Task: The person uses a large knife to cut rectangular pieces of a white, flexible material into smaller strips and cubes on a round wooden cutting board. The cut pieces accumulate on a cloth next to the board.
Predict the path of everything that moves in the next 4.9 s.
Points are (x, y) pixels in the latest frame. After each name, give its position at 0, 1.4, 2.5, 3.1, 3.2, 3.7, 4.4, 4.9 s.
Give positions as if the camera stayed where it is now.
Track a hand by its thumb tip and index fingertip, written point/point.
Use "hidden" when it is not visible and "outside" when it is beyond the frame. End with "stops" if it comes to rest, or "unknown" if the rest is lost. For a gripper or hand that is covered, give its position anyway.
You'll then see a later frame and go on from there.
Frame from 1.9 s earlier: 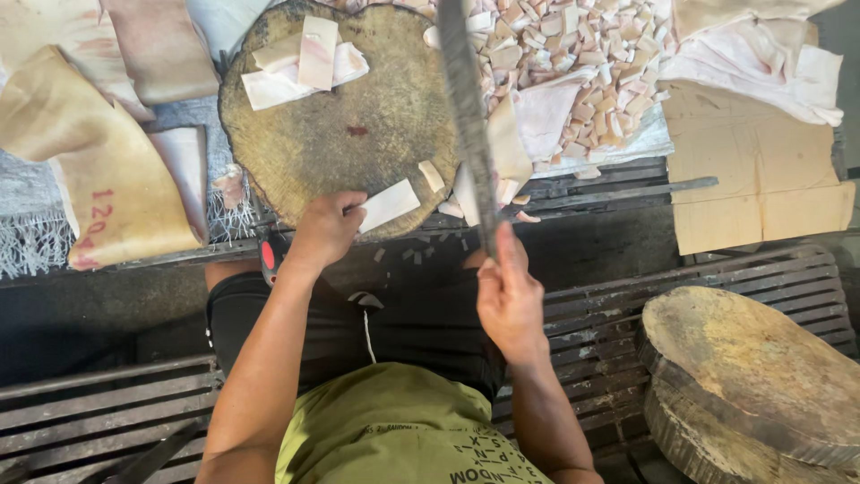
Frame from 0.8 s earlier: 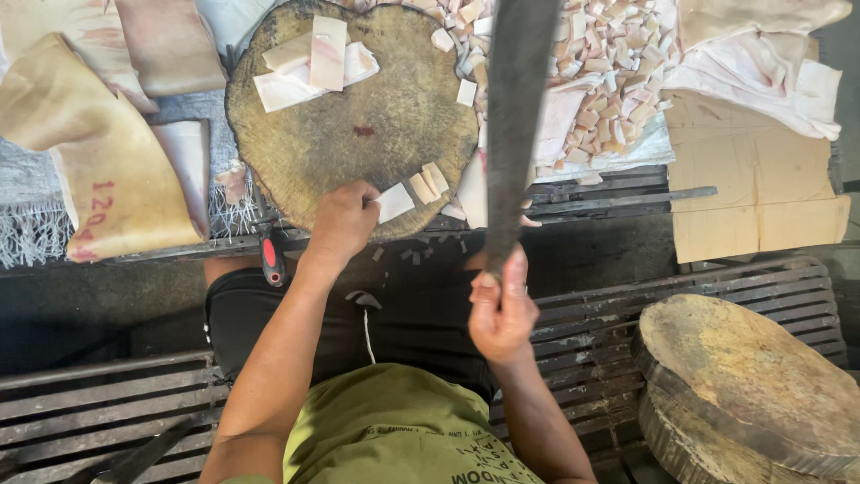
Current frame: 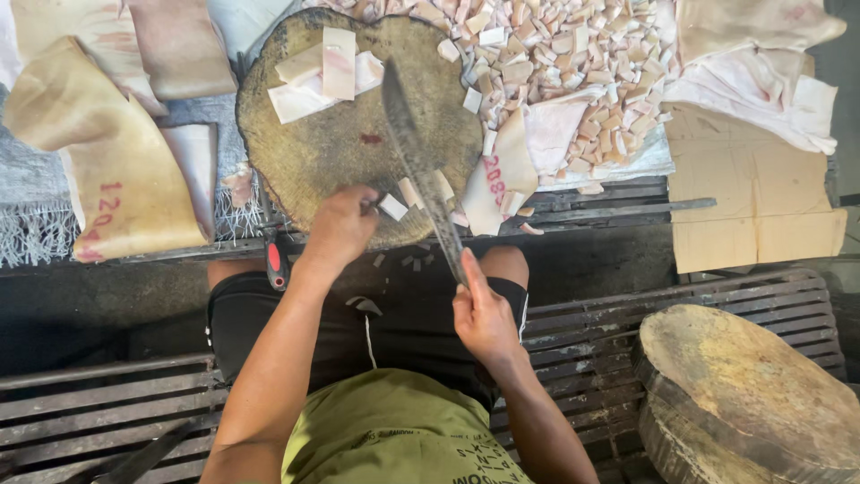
large machete-like knife: (430, 188) (455, 172) (416, 200) (424, 183) (459, 167) (419, 190) (484, 153) (475, 161)
short pinkish pork skin strip: (339, 63) (401, 202) (386, 214) (379, 219) (379, 219) (385, 208) hidden hidden
long white pork skin strip with red mark: (317, 91) (317, 91) (317, 91) (317, 91) (317, 91) (317, 91) (361, 80) (359, 102)
left hand: (373, 214)/(372, 195) (369, 225)/(388, 213) (351, 232)/(370, 216) (354, 235)/(368, 220) (351, 236)/(365, 220) (325, 197)/(328, 184) (356, 120)/(332, 91) (342, 141)/(330, 110)
right hand: (462, 292)/(469, 248) (466, 266)/(482, 224) (451, 280)/(452, 239) (460, 295)/(468, 254) (475, 299)/(492, 262) (461, 305)/(466, 260) (498, 228)/(507, 191) (484, 241)/(495, 205)

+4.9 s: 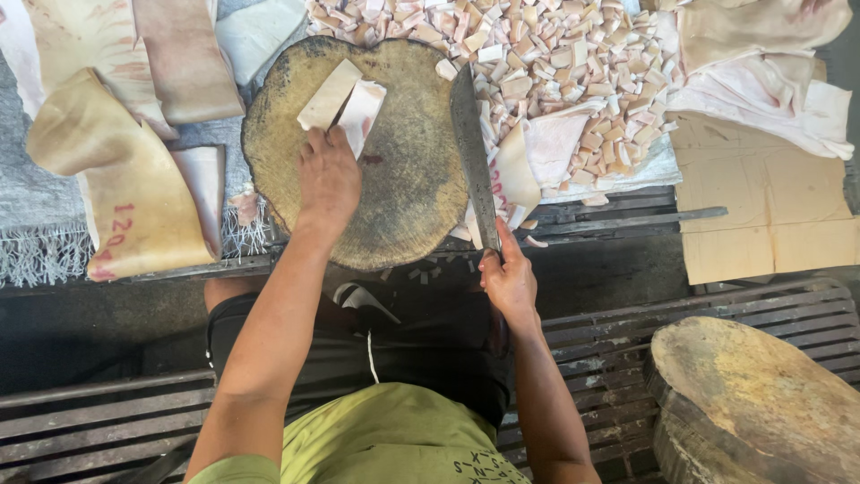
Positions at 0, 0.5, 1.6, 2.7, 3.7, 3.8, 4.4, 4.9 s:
large machete-like knife: (477, 175) (466, 191) (451, 184) (415, 219) (400, 221) (421, 207) (429, 203) (488, 140)
long white pork skin strip with red mark: (355, 124) (405, 213) (396, 227) (385, 234) (384, 235) (384, 235) (386, 228) hidden
left hand: (346, 158)/(334, 129) (358, 238)/(379, 214) (344, 267)/(355, 241) (348, 269)/(365, 244) (358, 256)/(375, 235) (358, 257)/(375, 238) (374, 273)/(380, 257) (402, 252)/(404, 242)
right hand: (488, 254)/(499, 218) (477, 275)/(489, 237) (482, 292)/(494, 260) (456, 306)/(454, 261) (448, 313)/(445, 268) (465, 314)/(470, 270) (468, 320)/(474, 275) (518, 200)/(517, 164)

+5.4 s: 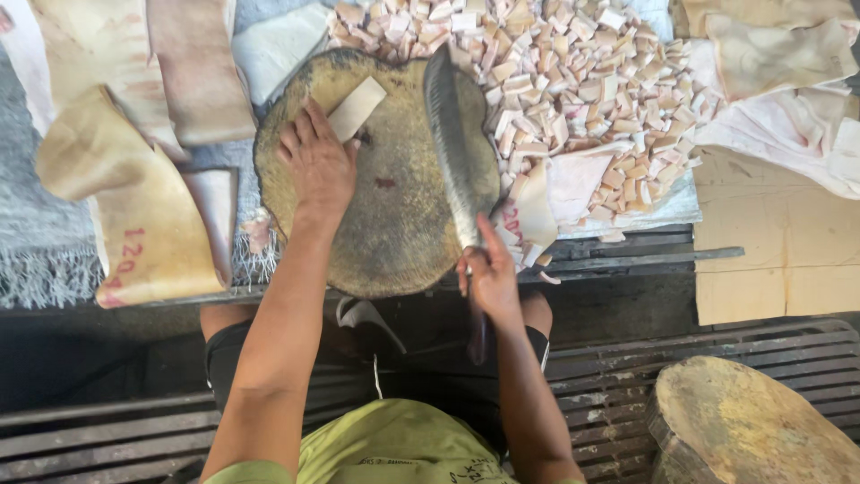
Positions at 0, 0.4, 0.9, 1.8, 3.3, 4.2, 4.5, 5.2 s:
large machete-like knife: (458, 188) (460, 224) (489, 213) (439, 235) (424, 239) (477, 179) (376, 197) (584, 251)
tan pork skin strip: (349, 113) (389, 167) (406, 253) (397, 256) (393, 256) hidden hidden hidden
left hand: (356, 143)/(310, 96) (367, 187)/(371, 179) (381, 276)/(383, 247) (382, 269)/(378, 244) (391, 285)/(389, 263) (416, 244)/(415, 223) (352, 237)/(344, 215) (530, 256)/(550, 234)
right hand: (471, 252)/(479, 216) (466, 286)/(475, 252) (502, 317)/(520, 284) (471, 319)/(475, 282) (462, 334)/(466, 291) (491, 252)/(500, 212) (403, 260)/(402, 218) (556, 306)/(579, 277)

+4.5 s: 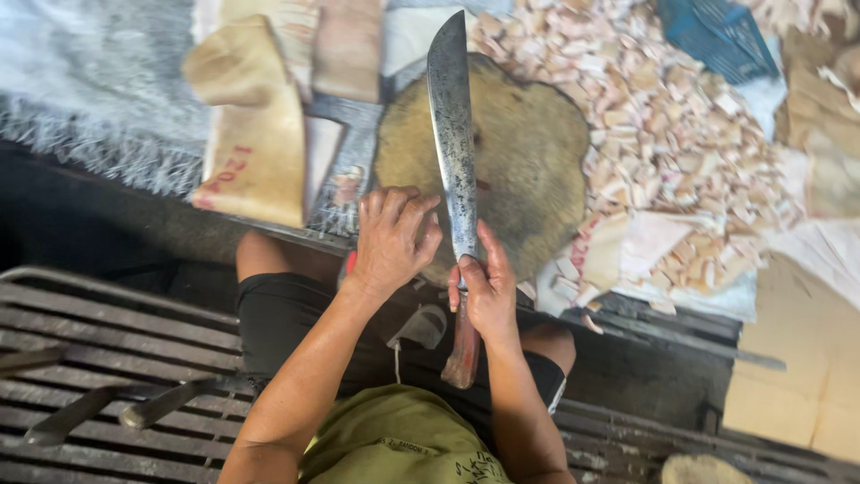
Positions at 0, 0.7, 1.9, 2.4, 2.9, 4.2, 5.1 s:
large machete-like knife: (460, 195) (634, 313) (566, 277) (555, 273) (657, 293) (520, 238) (516, 232)
large white pork skin sheet: (621, 250) (623, 255) (485, 154) (531, 122) hidden (483, 225) (483, 227)
left hand: (432, 222)/(435, 199) (577, 301)/(603, 287) (409, 118)/(423, 109) (563, 129)/(555, 113) unknown
right hand: (464, 261)/(476, 222) (591, 356)/(621, 337) (541, 318)/(565, 296) (535, 317)/(557, 291) (606, 336)/(641, 317) (520, 325)/(540, 286) (506, 322)/(532, 282)

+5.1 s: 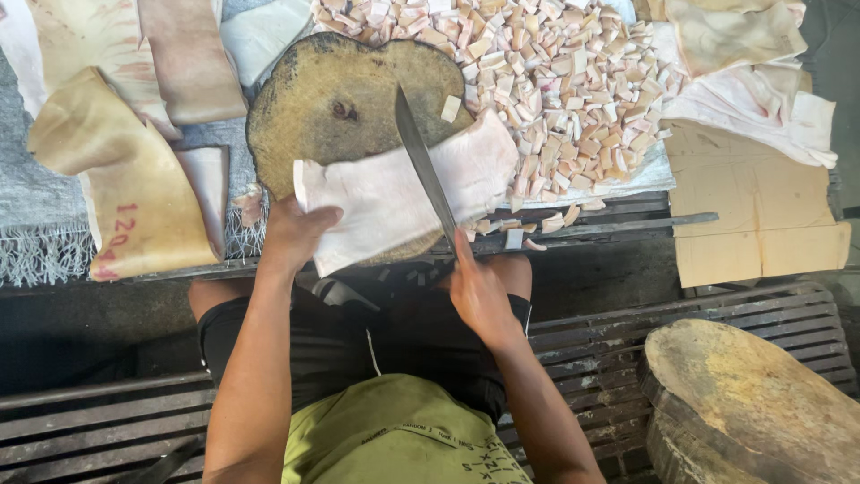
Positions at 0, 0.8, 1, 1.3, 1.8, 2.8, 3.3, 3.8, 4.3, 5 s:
large machete-like knife: (434, 188) (429, 183) (436, 197) (564, 156) (438, 198) (421, 204) (440, 169) (423, 193) (413, 187) (406, 201)
large white pork skin sheet: (400, 195) (393, 189) (387, 195) (383, 197) (317, 204) (361, 206) (370, 204) (351, 209) (368, 207) (362, 210)
left hand: (337, 212)/(333, 201) (329, 214)/(320, 195) (325, 208)/(319, 190) (324, 212)/(316, 193) (307, 193)/(303, 170) (336, 207)/(329, 192) (340, 208)/(331, 191) (332, 210)/(330, 197) (356, 219)/(332, 194) (353, 218)/(331, 191)
right hand: (459, 274)/(466, 227) (461, 280)/(463, 234) (465, 275)/(468, 232) (523, 269)/(564, 240) (463, 283)/(471, 238) (454, 295)/(460, 255) (472, 272)/(484, 229) (458, 292)/(462, 245) (446, 286)/(452, 241) (444, 279)/(457, 233)

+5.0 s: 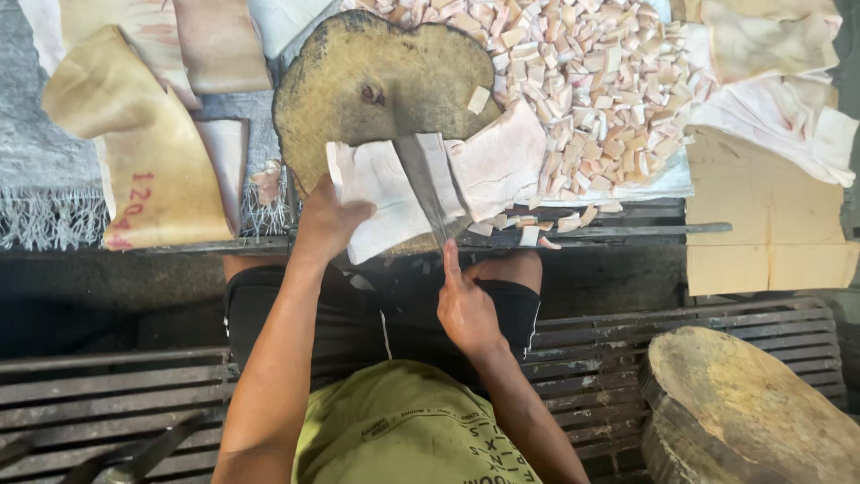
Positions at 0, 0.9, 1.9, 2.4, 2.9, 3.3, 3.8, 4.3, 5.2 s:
large machete-like knife: (425, 191) (511, 211) (472, 177) (486, 188) (440, 194) (619, 175) (470, 175) (502, 161) (405, 201)
large white pork skin sheet: (379, 196) (360, 201) (360, 201) (402, 212) (403, 209) (405, 206) (399, 212) (395, 212) (392, 210)
flat cream pork skin strip: (443, 175) (455, 195) (348, 57) stops
twisted white pork skin strip: hidden (439, 204) (374, 94) (355, 91) stops
left hand: (370, 204)/(348, 175) (428, 192)/(452, 190) (376, 119)/(334, 73) (400, 225)/(417, 166) (361, 218)/(369, 195) (363, 216)/(367, 193) (362, 228)/(370, 209) (354, 231)/(368, 210) (366, 221)/(374, 204)
right hand: (456, 273)/(474, 227) (499, 277)/(524, 239) (488, 260)/(497, 223) (488, 269)/(504, 233) (468, 284)/(475, 243) (509, 289)/(536, 258) (482, 288)/(498, 250) (508, 300)/(535, 263) (447, 299)/(450, 257)

